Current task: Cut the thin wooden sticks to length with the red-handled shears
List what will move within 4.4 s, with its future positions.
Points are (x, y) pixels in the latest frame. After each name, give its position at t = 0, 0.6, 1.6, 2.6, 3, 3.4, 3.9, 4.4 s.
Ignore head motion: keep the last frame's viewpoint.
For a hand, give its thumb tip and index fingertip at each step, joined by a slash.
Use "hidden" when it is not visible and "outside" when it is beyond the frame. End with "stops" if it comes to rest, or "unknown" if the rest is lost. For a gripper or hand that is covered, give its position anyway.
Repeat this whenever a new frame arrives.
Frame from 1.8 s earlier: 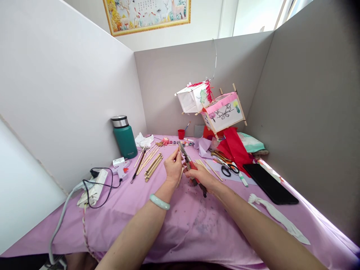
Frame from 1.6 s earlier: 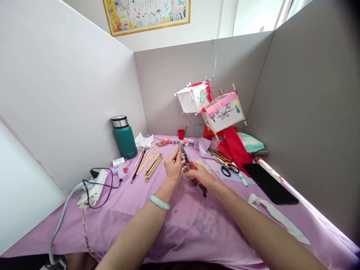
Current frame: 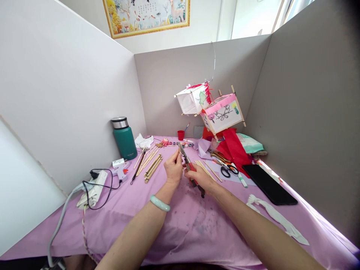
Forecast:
red-handled shears: (189, 164) (190, 165) (193, 159) (193, 159) (196, 156) (193, 159) stops
left hand: (181, 154)/(180, 148) (183, 155)/(183, 148) (182, 152)/(182, 148) (182, 152)/(181, 147) (181, 152)/(181, 147) (181, 152)/(182, 153) (181, 151)/(180, 158) (182, 151)/(180, 158)
right hand: (187, 175)/(183, 169) (187, 173)/(184, 170) (198, 167)/(197, 155) (199, 167)/(197, 156) (199, 164)/(198, 158) (198, 167)/(197, 154) stops

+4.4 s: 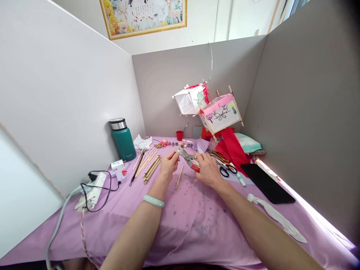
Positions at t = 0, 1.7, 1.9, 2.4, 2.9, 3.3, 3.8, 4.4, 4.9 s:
red-handled shears: (191, 160) (190, 162) (190, 160) (198, 155) (205, 151) (211, 150) stops
thin wooden stick: (174, 163) (173, 163) (172, 164) (174, 168) (168, 166) (164, 174) stops
thin wooden stick: hidden hidden hidden hidden (202, 171) (202, 171) (205, 174) (205, 183) (202, 182)
left hand: (180, 152)/(178, 159) (180, 152)/(177, 160) (179, 152)/(178, 160) (180, 167)/(179, 167) (172, 167)/(170, 164) (182, 167)/(182, 165) (203, 171)/(204, 171) (203, 179)/(207, 179) (196, 179)/(199, 180)
right hand: (197, 168)/(195, 155) (195, 169)/(194, 153) (196, 167)/(197, 152) (201, 163)/(205, 150) (205, 160)/(208, 148) (210, 157)/(212, 147) stops

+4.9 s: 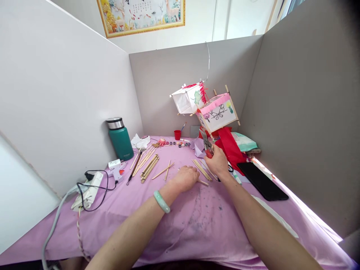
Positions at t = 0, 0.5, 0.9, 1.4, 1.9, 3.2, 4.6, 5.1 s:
red-handled shears: (209, 148) (202, 151) (196, 158) (192, 159) (190, 160) (190, 161) stops
thin wooden stick: (168, 170) (182, 161) (179, 160) (179, 161) (176, 155) (174, 159) hidden (176, 159)
thin wooden stick: (199, 181) (183, 161) (181, 159) (180, 159) (177, 155) (175, 158) hidden (179, 158)
left hand: (193, 178)/(195, 179) (185, 160)/(186, 157) (185, 155)/(184, 157) (183, 157)/(183, 160) (179, 153)/(179, 154) (177, 152)/(175, 153) unknown
right hand: (207, 156)/(209, 148) (201, 159)/(202, 148) (191, 165)/(190, 155) (188, 168)/(186, 163) (185, 170)/(182, 163) (185, 171)/(181, 164) (185, 173)/(181, 165) (185, 174)/(181, 167)

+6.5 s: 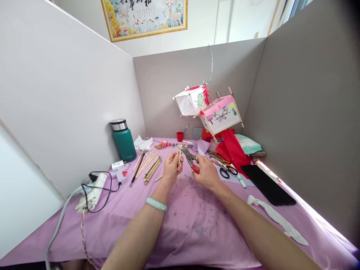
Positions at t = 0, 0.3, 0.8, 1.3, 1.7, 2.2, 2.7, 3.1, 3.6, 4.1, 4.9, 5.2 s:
red-handled shears: (192, 160) (193, 161) (195, 160) (197, 157) (200, 159) (193, 162) (206, 155) (205, 160) (202, 157) (192, 164) stops
thin wooden stick: (178, 163) (177, 164) (177, 163) (177, 162) (176, 163) (173, 159) (174, 164) (180, 176) (175, 166) (172, 164) stops
thin wooden stick: (179, 162) (178, 163) (178, 162) (180, 161) (178, 162) (178, 158) (182, 157) (184, 177) (180, 167) (178, 164) stops
left hand: (181, 153)/(180, 156) (182, 154)/(180, 157) (181, 154)/(179, 156) (182, 155)/(180, 157) (179, 154)/(177, 154) (176, 152)/(173, 152) (177, 154)/(176, 153) (194, 174)/(194, 176) (183, 158)/(184, 159) (180, 155)/(179, 156) (183, 155)/(182, 155) (183, 155)/(181, 155)
right hand: (195, 170)/(194, 160) (197, 168)/(196, 162) (199, 168)/(198, 158) (201, 165)/(200, 161) (195, 165)/(195, 161) (187, 170)/(188, 166) (197, 164)/(198, 159) (201, 173)/(199, 165) (195, 162)/(194, 160) (186, 170)/(186, 168) stops

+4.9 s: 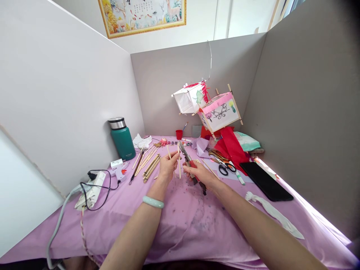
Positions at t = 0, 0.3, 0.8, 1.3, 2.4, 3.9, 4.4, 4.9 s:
right hand: (183, 167)/(183, 167) (182, 167)/(183, 168) (181, 168)/(183, 168) (182, 167)/(183, 167) (186, 172)/(184, 168) (187, 170)/(184, 165) (194, 168)/(193, 157) (194, 168)/(194, 159)

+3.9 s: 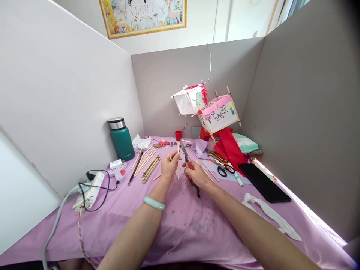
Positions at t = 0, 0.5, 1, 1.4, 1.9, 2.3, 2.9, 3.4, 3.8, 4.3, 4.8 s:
thin wooden stick: (179, 162) (175, 164) (174, 165) stops
left hand: (180, 154)/(180, 152) (179, 154)/(178, 150) (179, 155)/(179, 151) (180, 156)/(180, 157) (179, 156)/(178, 151) (179, 156)/(178, 154) (178, 157)/(177, 154) (177, 156)/(176, 157) stops
right hand: (186, 171)/(183, 167) (193, 169)/(192, 159) (193, 169)/(193, 160) (193, 168)/(194, 164) (195, 166)/(194, 158) (194, 168)/(193, 158) (193, 168)/(194, 163) stops

